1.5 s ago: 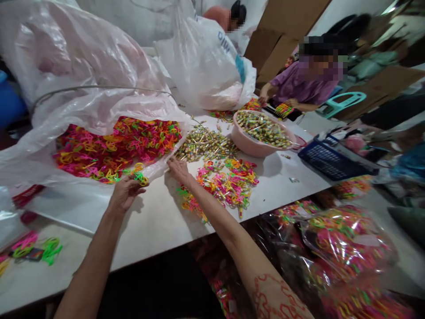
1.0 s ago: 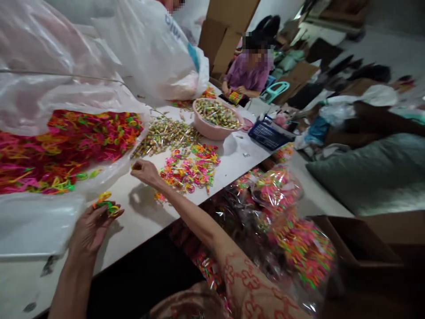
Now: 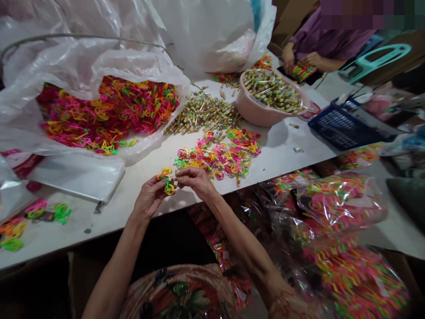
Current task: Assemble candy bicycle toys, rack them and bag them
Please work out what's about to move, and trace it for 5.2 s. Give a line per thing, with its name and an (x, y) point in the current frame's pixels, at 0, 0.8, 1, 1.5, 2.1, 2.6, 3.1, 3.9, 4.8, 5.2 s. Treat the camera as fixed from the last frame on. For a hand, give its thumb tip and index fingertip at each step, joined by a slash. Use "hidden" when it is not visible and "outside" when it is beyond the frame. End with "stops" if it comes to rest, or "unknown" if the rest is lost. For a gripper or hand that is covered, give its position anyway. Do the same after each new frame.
yellow and green candy bicycle toy: (167, 181) (164, 171) stops
green candy bicycle toy with red and pink wheels: hidden hidden hidden hidden hidden hidden hidden hidden (153, 158) (133, 154)
left hand: (171, 180)/(167, 175) (170, 166)/(167, 158) (139, 147)/(144, 142) (136, 141)/(141, 138) (162, 163)/(161, 156) (166, 170)/(165, 172) (127, 186)/(127, 178) (111, 145)/(115, 142) (146, 160)/(145, 152) (132, 147)/(130, 149)
right hand: (177, 178)/(177, 175) (198, 133)/(195, 133) (196, 124)/(192, 124) (177, 137)/(181, 140) (172, 157)/(173, 158) (174, 155)/(174, 157) (155, 178)/(160, 178) (169, 172)/(172, 172) (157, 155)/(161, 153) (160, 146)/(165, 146)

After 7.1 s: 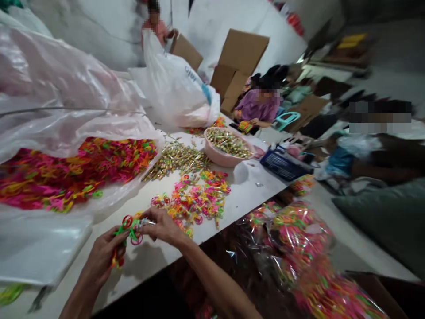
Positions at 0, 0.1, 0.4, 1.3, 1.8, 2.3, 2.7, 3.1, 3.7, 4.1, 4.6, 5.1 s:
green candy bicycle toy with red and pink wheels: (132, 230) (137, 229) (138, 235) (145, 240) (147, 240) (161, 218) hidden hidden hidden hidden hidden hidden
yellow candy bicycle toy with red and pink wheels: (118, 258) (123, 259) (121, 267) (129, 272) (127, 256) (124, 238) (123, 228) (125, 237) (127, 243) (133, 243) (137, 243) (141, 245)
left hand: (134, 234)/(129, 233) (138, 235)/(133, 232) (142, 233)/(142, 233) (147, 241)/(148, 240) (152, 239)/(145, 243) (166, 220)/(161, 217) (118, 212)/(125, 206) (136, 234)/(134, 229) (128, 231)/(123, 233) (131, 236)/(129, 235) (134, 236)/(132, 237) (141, 238)/(140, 235)
right hand: (134, 228)/(139, 222) (139, 235)/(143, 228) (147, 235)/(148, 229) (152, 234)/(151, 227) (149, 238)/(153, 232) (178, 184)/(179, 194) (137, 230)/(138, 226) (137, 227)/(139, 222) (139, 232)/(140, 231) (139, 234)/(141, 231) (142, 231)/(144, 228) (147, 233)/(148, 229)

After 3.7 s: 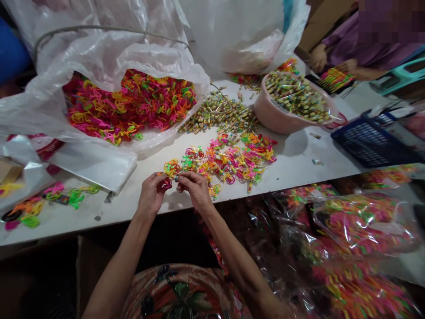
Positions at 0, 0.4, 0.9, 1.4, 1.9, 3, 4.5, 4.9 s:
yellow candy bicycle toy with red and pink wheels: (167, 183) (171, 184) (175, 185) (179, 187) (177, 188) (180, 185) (192, 186) (190, 188)
left hand: (168, 174)/(163, 174) (170, 178)/(168, 177) (173, 179)/(170, 179) (179, 182)/(177, 179) (177, 182)/(177, 180) (179, 183)/(176, 183) (193, 182)/(187, 181) (192, 185)/(188, 184)
right hand: (177, 176)/(177, 176) (177, 178)/(178, 176) (181, 176)/(182, 174) (184, 179)/(185, 177) (185, 177)/(185, 180) (185, 175)/(186, 184) (200, 175)/(199, 183) (198, 178)/(198, 185)

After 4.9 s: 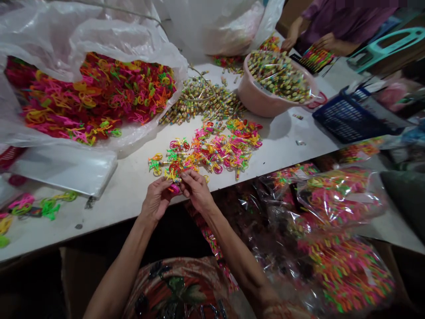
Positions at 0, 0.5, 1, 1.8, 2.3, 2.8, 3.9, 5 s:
yellow candy bicycle toy with red and pink wheels: (174, 183) (174, 185) hidden hidden hidden hidden (175, 160) (171, 160)
left hand: (175, 180)/(172, 179) (176, 179)/(172, 180) (174, 166)/(172, 154) (49, 254)/(56, 244) unknown
right hand: (181, 172)/(183, 179) (179, 170)/(182, 180) (182, 184)/(181, 170) (175, 168)/(175, 151) (174, 174)/(175, 161) (183, 151)/(180, 150) (171, 165)/(177, 167) (164, 171)/(169, 169)

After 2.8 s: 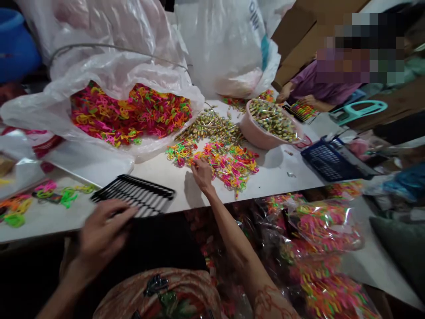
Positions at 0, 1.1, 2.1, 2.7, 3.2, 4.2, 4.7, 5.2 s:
green candy bicycle toy with red and pink wheels: hidden (149, 175) hidden (144, 174) (140, 169) (151, 180) stops
yellow candy bicycle toy with red and pink wheels: hidden (186, 171) (182, 170) (183, 171) (182, 171) (182, 171) (175, 188) (177, 179)
right hand: (193, 164)/(190, 164) (183, 174)/(187, 177) (175, 179)/(179, 178) (175, 178)/(179, 176) (175, 178)/(180, 177) (175, 179)/(180, 177) (166, 193)/(168, 196) (170, 185)/(171, 186)

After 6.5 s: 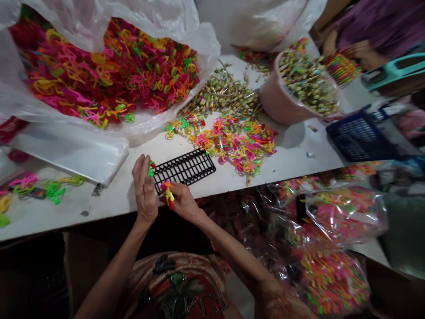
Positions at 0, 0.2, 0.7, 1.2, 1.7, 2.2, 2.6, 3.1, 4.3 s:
yellow and green candy bicycle toy: (171, 130) (171, 130) (174, 128) (178, 154) (159, 167) (158, 168) hidden hidden hidden
yellow candy bicycle toy with red and pink wheels: (168, 194) (170, 192) (166, 194) (162, 197) (162, 199) (161, 202) (161, 200) hidden hidden
green candy bicycle toy with yellow wheel: hidden hidden hidden (189, 127) (189, 127) (187, 128) (183, 172) (161, 184) (169, 200)
orange-yellow candy bicycle toy: hidden hidden hidden hidden hidden hidden (208, 143) (208, 143) (189, 157)
left hand: (148, 177)/(150, 155) (153, 180)/(152, 156) (166, 175)/(155, 152) (162, 174)/(159, 150) (169, 171)/(161, 148) (165, 169)/(160, 149) (164, 170)/(160, 149) (170, 171)/(161, 148) (167, 172)/(165, 151)
right hand: (164, 195)/(164, 201) (165, 193)/(164, 197) (181, 135)/(178, 136) (175, 165)/(176, 162) (161, 169)/(157, 168) (196, 122)/(190, 121) (173, 178)/(172, 176) (165, 188)/(157, 186) (185, 166)/(187, 162)

